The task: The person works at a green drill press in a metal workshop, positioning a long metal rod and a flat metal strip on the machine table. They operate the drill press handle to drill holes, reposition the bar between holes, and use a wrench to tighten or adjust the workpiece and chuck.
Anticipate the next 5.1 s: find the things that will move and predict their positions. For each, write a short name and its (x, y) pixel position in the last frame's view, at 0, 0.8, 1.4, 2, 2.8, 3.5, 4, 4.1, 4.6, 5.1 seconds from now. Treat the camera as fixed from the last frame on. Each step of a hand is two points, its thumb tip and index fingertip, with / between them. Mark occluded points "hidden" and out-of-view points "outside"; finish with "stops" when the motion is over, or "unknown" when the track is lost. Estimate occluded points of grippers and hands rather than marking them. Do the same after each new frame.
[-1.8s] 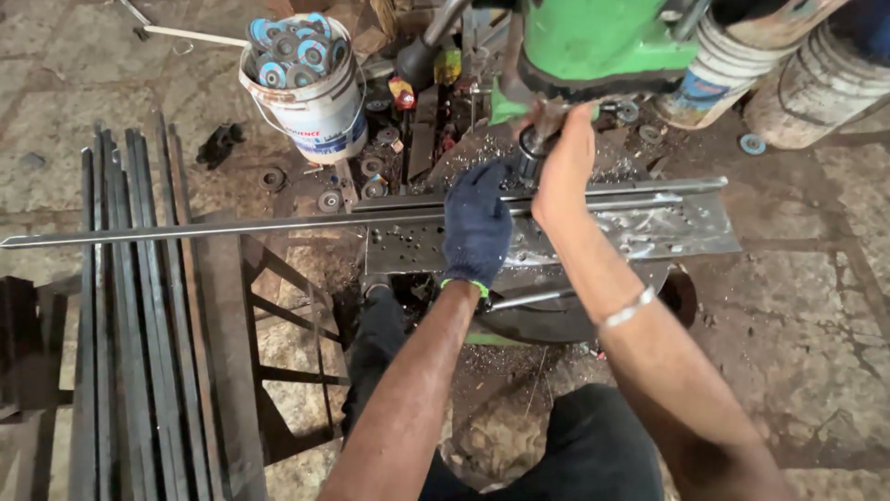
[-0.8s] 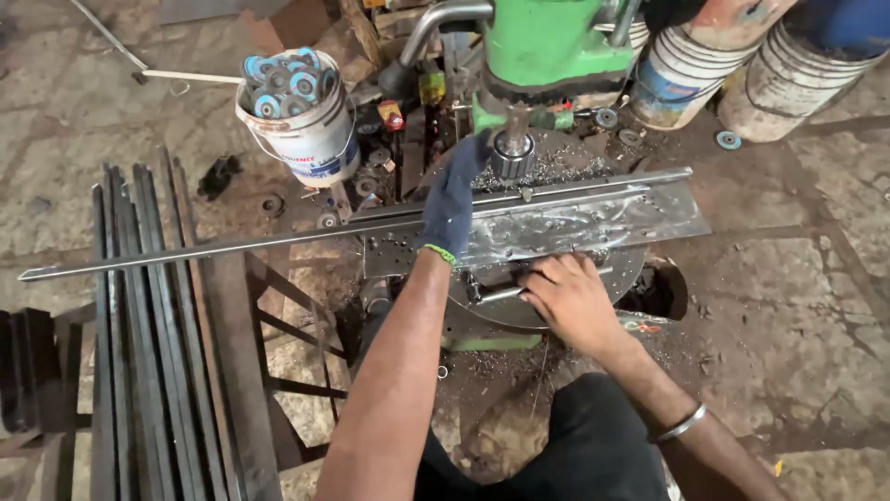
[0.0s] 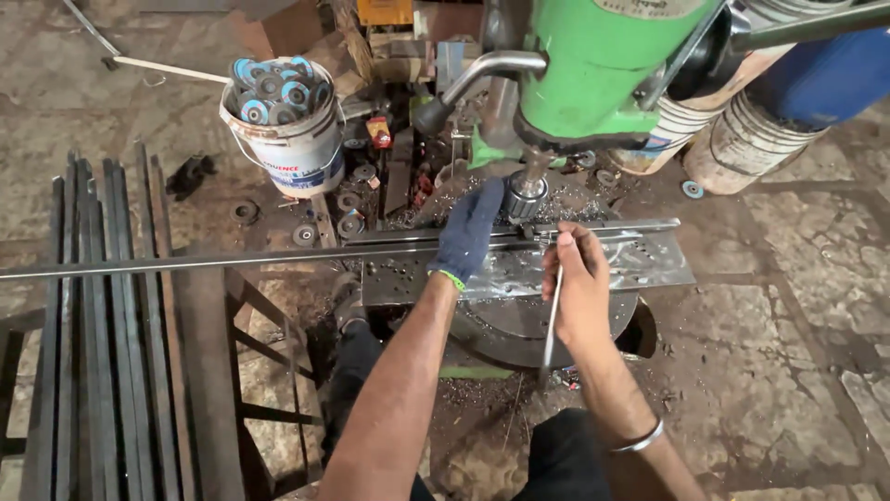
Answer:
long-handled steel chuck wrench: (553, 309) (544, 316) (544, 302) (558, 311) (557, 333) (530, 302) (520, 277) (520, 281) (524, 267) (485, 285)
left hand: (495, 190)/(496, 188) (480, 205)/(483, 196) (499, 195)/(506, 183) (485, 172)/(501, 167) (563, 159)/(532, 162) (566, 171)/(548, 191) (508, 265)/(493, 246) (492, 289)/(481, 282) (520, 265)/(490, 278) (521, 210)/(514, 203)
right hand: (559, 237)/(553, 231) (566, 245)/(557, 254) (556, 229)/(555, 230) (572, 247)/(571, 249) (572, 258)/(567, 264) (544, 232)/(541, 237) (545, 236)/(545, 239) (543, 233)/(541, 238) (537, 230)/(527, 232) (547, 240)/(542, 246)

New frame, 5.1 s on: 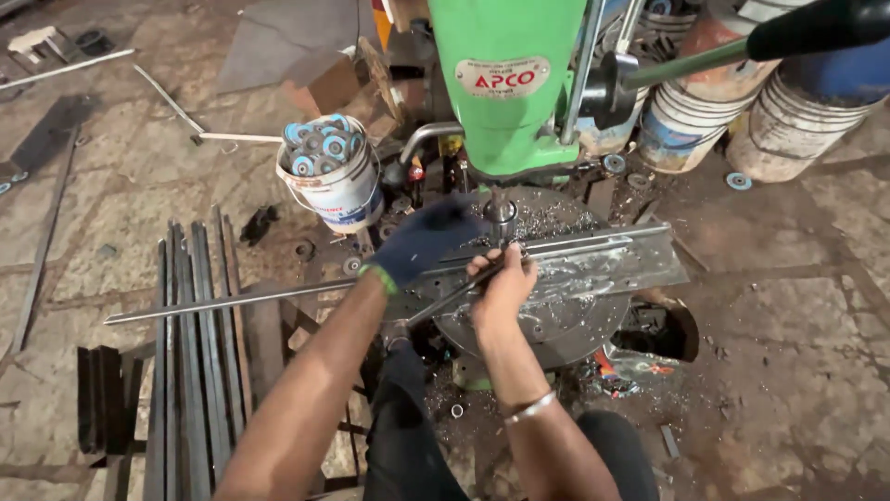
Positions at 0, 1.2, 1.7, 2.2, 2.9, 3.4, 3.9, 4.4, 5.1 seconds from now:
long-handled steel chuck wrench: (448, 296) (495, 321) (485, 314) (478, 291) (480, 251) (477, 317) (494, 317) (480, 324) (465, 301)
steel drill chuck: (501, 220) (502, 216) (502, 222) (505, 226) (505, 226) (505, 226) (484, 213) (490, 218) (501, 234)
left hand: (479, 226)/(479, 219) (532, 207)/(534, 199) (523, 218)/(520, 207) (460, 300)/(463, 284) (470, 275)/(468, 266) (467, 240)/(473, 220) (516, 189)/(508, 201) (522, 206)/(509, 215) (446, 312)/(449, 300)
right hand: (518, 250)/(515, 255) (524, 254)/(522, 252) (525, 255)/(525, 255) (520, 249)/(520, 252) (515, 229)/(509, 233) (539, 267)/(536, 274) (530, 274)/(527, 281) (515, 256)/(513, 257) (517, 253)/(517, 257)

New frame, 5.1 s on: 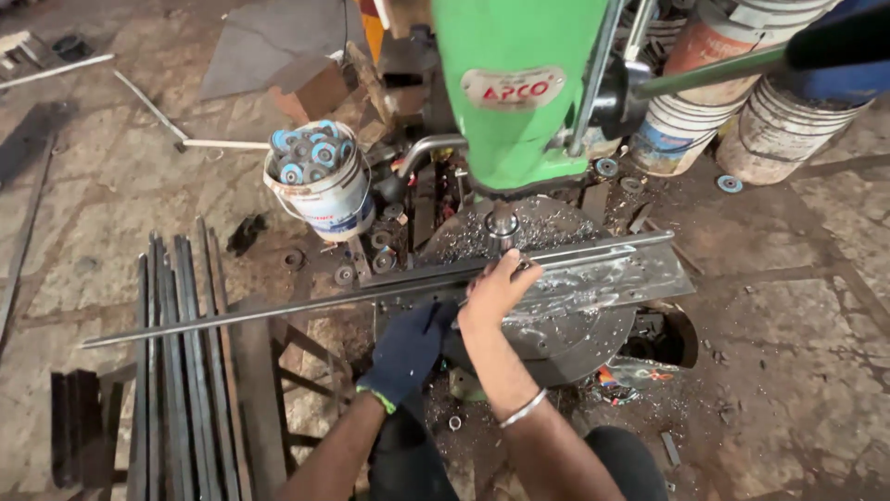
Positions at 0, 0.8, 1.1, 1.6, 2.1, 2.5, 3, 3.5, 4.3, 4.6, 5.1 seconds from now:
long-handled steel chuck wrench: (464, 299) (478, 294) (477, 294) (480, 291) (479, 290) (478, 286) (481, 290) (470, 318) (500, 345) (483, 337) (473, 312)
left hand: (446, 310)/(448, 298) (458, 310)/(460, 316) (459, 304)/(450, 305) (468, 302)/(454, 316) (474, 300)/(455, 317) (478, 298)/(450, 315) (473, 302)/(453, 322) (516, 225)/(500, 222) (523, 222)/(529, 207) (524, 204)/(515, 212) (464, 317)/(462, 302)
right hand: (514, 251)/(515, 256) (500, 264)/(487, 274) (515, 257)/(498, 269) (516, 259)/(506, 271) (513, 256)/(505, 267) (513, 255)/(500, 269) (512, 256)/(504, 271) (529, 267)/(521, 272) (524, 265)/(515, 279) (522, 265)/(510, 272) (522, 262)/(522, 266)

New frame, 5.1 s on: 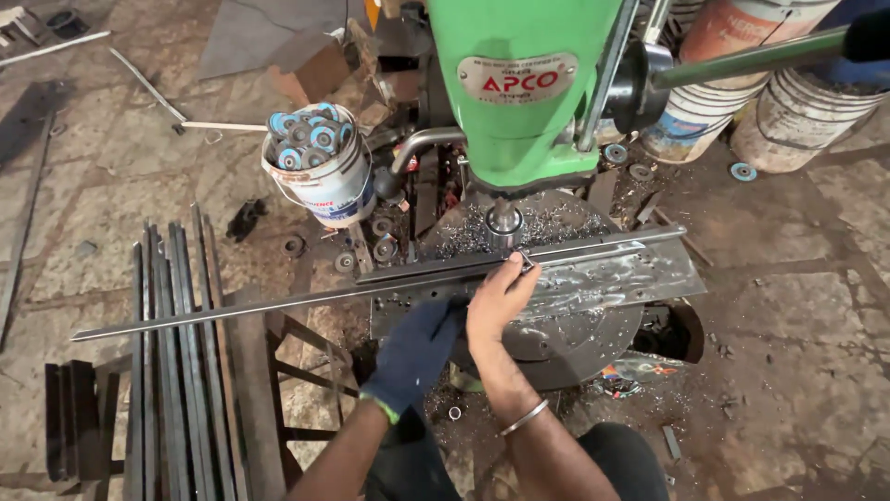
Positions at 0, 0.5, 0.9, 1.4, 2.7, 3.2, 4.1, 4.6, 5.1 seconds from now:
long-handled steel chuck wrench: (466, 306) (471, 317) (464, 313) (461, 292) outside outside (519, 385) (496, 360) (492, 371)
steel drill chuck: (505, 227) (505, 227) (505, 227) (505, 227) hidden hidden (504, 261) (508, 265) (493, 276)
left hand: (456, 313)/(454, 297) (471, 332)/(465, 325) (463, 322)/(466, 318) (445, 320)/(449, 314) (571, 301)/(583, 296) (561, 290)/(561, 293) (524, 248)/(527, 240) (531, 254)/(530, 242) (495, 376)/(489, 366)
right hand: (518, 255)/(518, 258) (517, 246)/(512, 262) (512, 240)/(505, 255) (518, 239)/(509, 250) outside outside (531, 285)/(527, 291) (530, 276)/(547, 268) (529, 278)/(526, 290)

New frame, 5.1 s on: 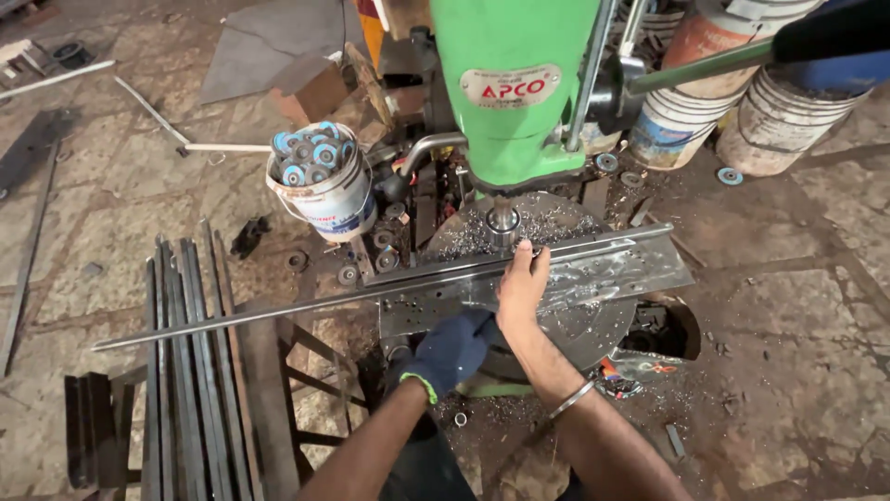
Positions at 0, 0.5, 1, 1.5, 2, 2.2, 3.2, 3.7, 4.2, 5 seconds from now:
long-handled steel chuck wrench: (494, 316) (487, 294) (485, 226) (483, 351) (240, 423) (246, 420) (229, 423) (267, 436) stops
left hand: (496, 324)/(491, 320) (476, 305)/(481, 310) (483, 250)/(463, 260) (468, 373)/(468, 376) (246, 440)/(248, 438) (242, 438)/(244, 443) (287, 403)/(275, 423) (436, 366)/(426, 372) (440, 361)/(427, 363) (488, 259)/(469, 242)
right hand: (526, 241)/(523, 253) (520, 224)/(517, 231) (507, 207)/(500, 204) (517, 316)/(509, 315) (515, 414)/(509, 412) (522, 425)/(515, 419) (565, 492)/(561, 480) unknown

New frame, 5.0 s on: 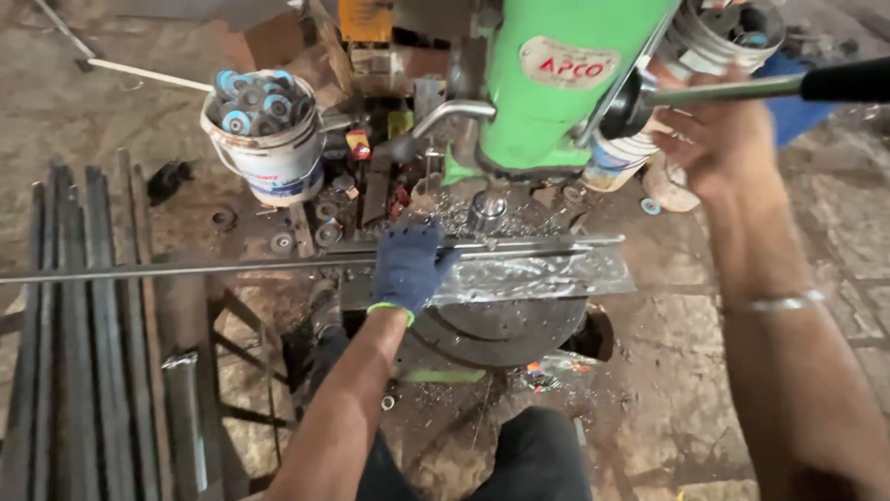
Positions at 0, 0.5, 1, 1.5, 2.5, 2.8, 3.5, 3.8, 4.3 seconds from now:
drill press feed handle with black grips: (730, 92) (719, 92) (694, 89) (711, 72) (700, 118) (730, 66) (721, 74) (706, 118) (690, 71)
left hand: (457, 253)/(439, 234) (458, 257)/(443, 242) (450, 256)/(434, 243) (454, 259)/(435, 249) (450, 255)/(437, 239) (455, 256)/(443, 235) (455, 259)/(443, 241) (447, 254)/(441, 239) (363, 111)/(363, 99)
right hand: (744, 61)/(696, 78) outside/(813, 81) (622, 199)/(617, 187) (842, 83)/(733, 56) (776, 114)/(842, 111) (599, 245)/(652, 184) (599, 241)/(614, 241) (581, 231)/(599, 240) (598, 244)/(626, 239)

